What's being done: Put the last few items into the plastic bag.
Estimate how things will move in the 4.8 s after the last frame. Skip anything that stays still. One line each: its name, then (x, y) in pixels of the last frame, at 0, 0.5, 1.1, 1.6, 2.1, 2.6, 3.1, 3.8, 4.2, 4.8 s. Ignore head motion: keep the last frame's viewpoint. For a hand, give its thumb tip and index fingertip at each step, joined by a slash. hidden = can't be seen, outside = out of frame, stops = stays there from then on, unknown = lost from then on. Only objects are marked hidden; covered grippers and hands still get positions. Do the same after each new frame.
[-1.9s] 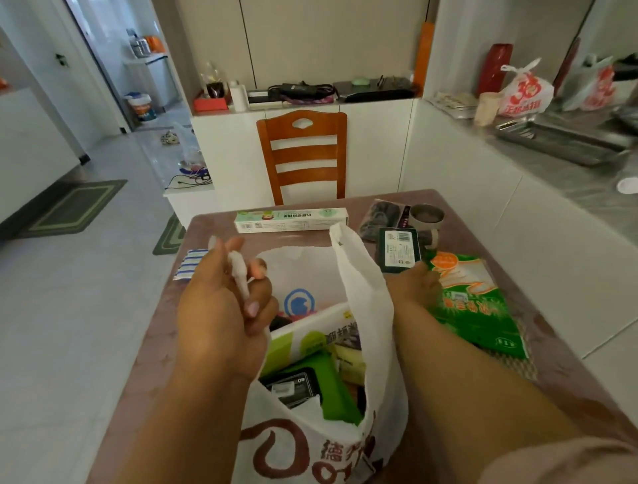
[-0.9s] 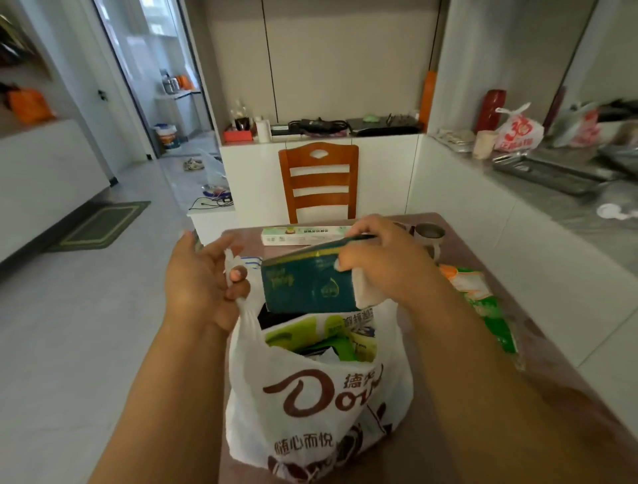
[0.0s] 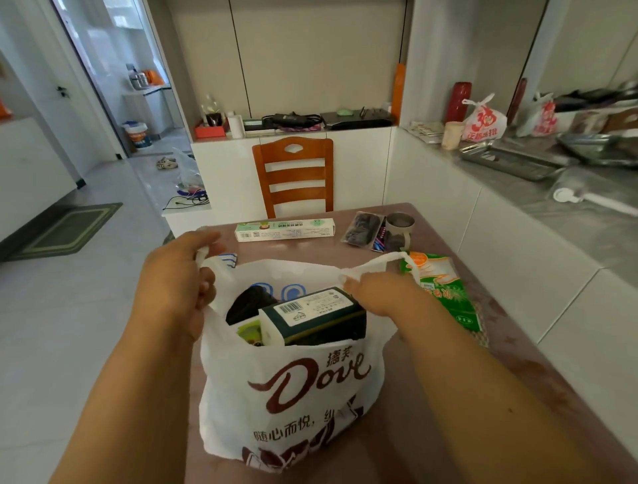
white Dove plastic bag: (294, 369) (300, 364) (290, 342) (290, 342) (290, 342) (290, 342) (290, 342) (290, 342) (305, 360) (305, 365)
green packet of gloves: (447, 291) (447, 291) (447, 291) (438, 286) (434, 316) (426, 335) (448, 323) (390, 180) (292, 245) (281, 258)
beige woven scouring pad: (480, 337) (480, 337) (480, 337) (480, 337) (472, 316) (468, 291) (456, 313) (421, 193) (322, 266) (314, 270)
left hand: (213, 233)/(222, 232) (225, 227)/(232, 223) (456, 343)/(462, 335) (423, 299)/(399, 301) (427, 321)/(426, 321) (423, 344)/(420, 339) (444, 315)/(435, 312) (320, 253)/(328, 251) (245, 263)/(222, 243) (201, 251)/(201, 242)
right hand: (345, 277)/(359, 278) (343, 246)/(357, 275) (471, 279)/(466, 292) (464, 292)/(462, 289) (475, 307)/(477, 308) (465, 279)/(473, 284) (445, 294)/(445, 305) (414, 167)/(416, 158) (325, 265)/(325, 244) (318, 273)/(318, 252)

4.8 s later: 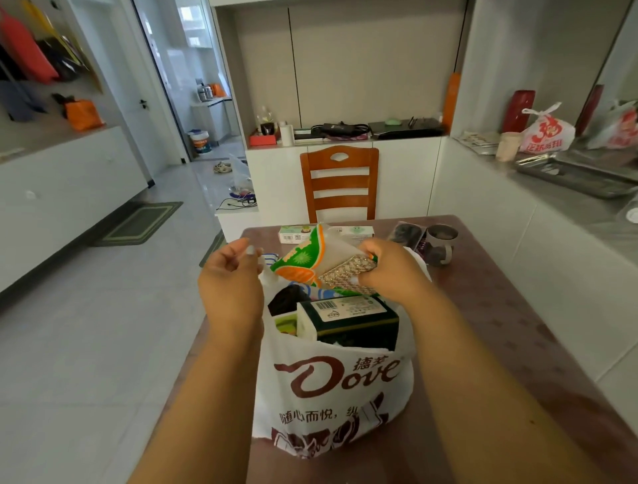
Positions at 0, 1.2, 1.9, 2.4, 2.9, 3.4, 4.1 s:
white Dove plastic bag: (334, 364) (327, 368) (327, 371) (342, 344) stops
green packet of gloves: (319, 259) (311, 290) stops
beige woven scouring pad: (349, 273) (342, 286) stops
blue and white striped sponge: (269, 259) (269, 259) (269, 259) (269, 259) (269, 259) (269, 259) (301, 258)
left hand: (250, 247)/(250, 239) (240, 239)/(257, 235) (257, 217)/(265, 223) (269, 201)/(279, 213) (273, 231)/(279, 247) (287, 254)/(285, 265) (304, 265)/(294, 259)
right hand: (352, 277)/(354, 256) (327, 269)/(309, 252) (387, 210)/(379, 210) (373, 217)/(365, 234) (369, 232)/(368, 247) (369, 241)/(366, 255) (377, 252)/(386, 249)

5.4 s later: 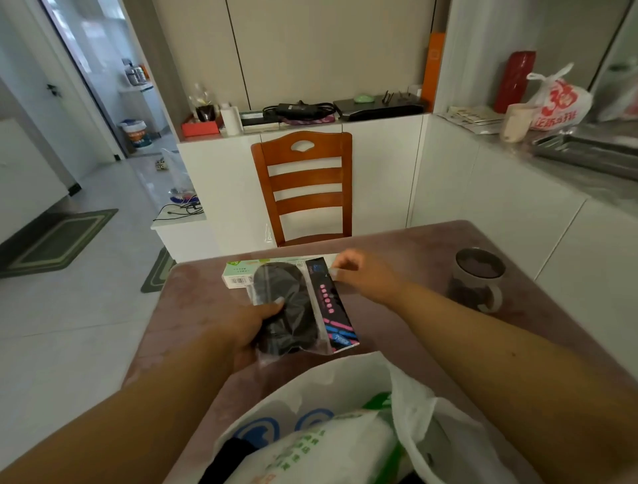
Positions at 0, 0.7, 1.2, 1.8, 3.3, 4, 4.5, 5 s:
white Dove plastic bag: (349, 429) (349, 429) (349, 429) (349, 429) outside hidden hidden hidden
blue and white striped sponge: hidden hidden hidden (520, 453) hidden outside stops
packet of dark scouring pads with black header: (297, 307) (296, 322) (285, 261) (338, 340) outside outside stops
long white and green foil box: (274, 265) (303, 281) (296, 322) stops
left hand: (291, 306)/(285, 311) (286, 316)/(287, 323) (267, 259)/(272, 263) (244, 335)/(241, 368) unknown
right hand: (330, 270)/(330, 272) (351, 301)/(359, 283) (330, 234)/(326, 256) (371, 317)/(386, 299) outside (501, 361)/(433, 381) (541, 326)/(517, 351) (485, 301)/(490, 298)

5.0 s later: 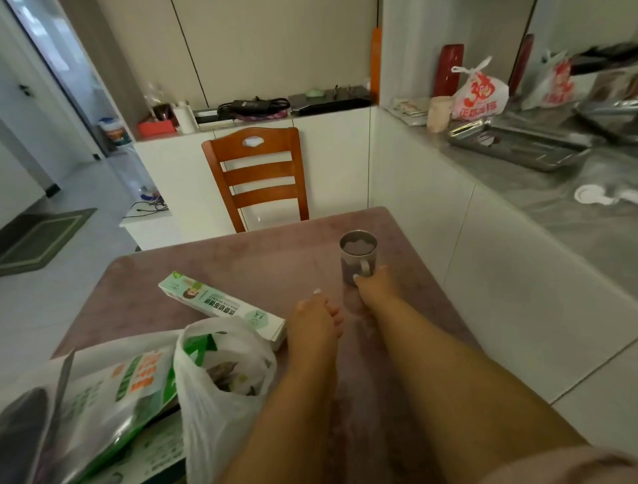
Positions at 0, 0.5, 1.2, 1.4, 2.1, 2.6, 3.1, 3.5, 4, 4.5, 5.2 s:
white Dove plastic bag: (150, 409) (150, 409) (210, 461) (201, 477) (208, 462) (211, 450) (209, 458) (212, 469) (194, 483) outside outside
gray-beige mug: (358, 256) (338, 231) (99, 374) (59, 430) (53, 382) stops
long white and green foil box: (223, 307) (223, 307) (223, 307) (223, 307) (223, 307) (207, 303) (208, 291) (3, 287) hidden hidden outside
left hand: (319, 292)/(332, 305) (288, 298)/(307, 313) outside outside outside outside outside outside outside outside unknown
right hand: (355, 276)/(368, 274) (360, 232)/(349, 263) (18, 452)/outside outside (144, 284)/(151, 294) (232, 305)/(245, 300) (238, 309)/(248, 298) (36, 283)/(62, 177) unknown

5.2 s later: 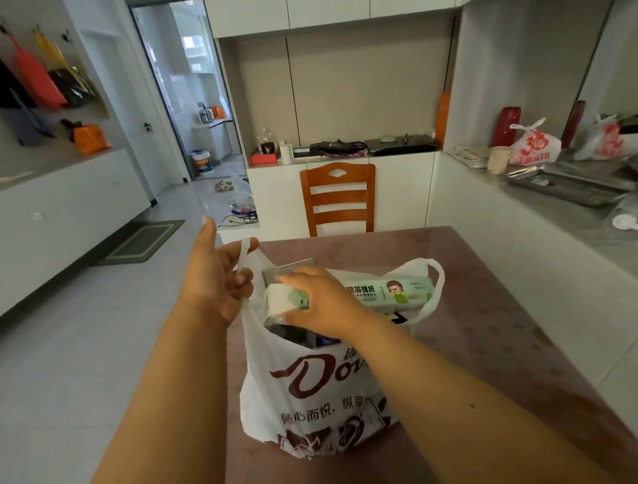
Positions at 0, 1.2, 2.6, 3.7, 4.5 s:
white Dove plastic bag: (319, 369) (343, 328) (373, 325) (389, 318) (392, 322)
long white and green foil box: (354, 295) (399, 267) stops
left hand: (212, 217)/(265, 243) (247, 166)/(285, 186) (367, 226)/(360, 223) (334, 213)/(343, 222) (337, 212)/(341, 229)
right hand: (276, 314)/(273, 271) (402, 170)/(406, 152) (429, 204)/(438, 161) (447, 206)/(452, 189) (440, 204)/(454, 188)

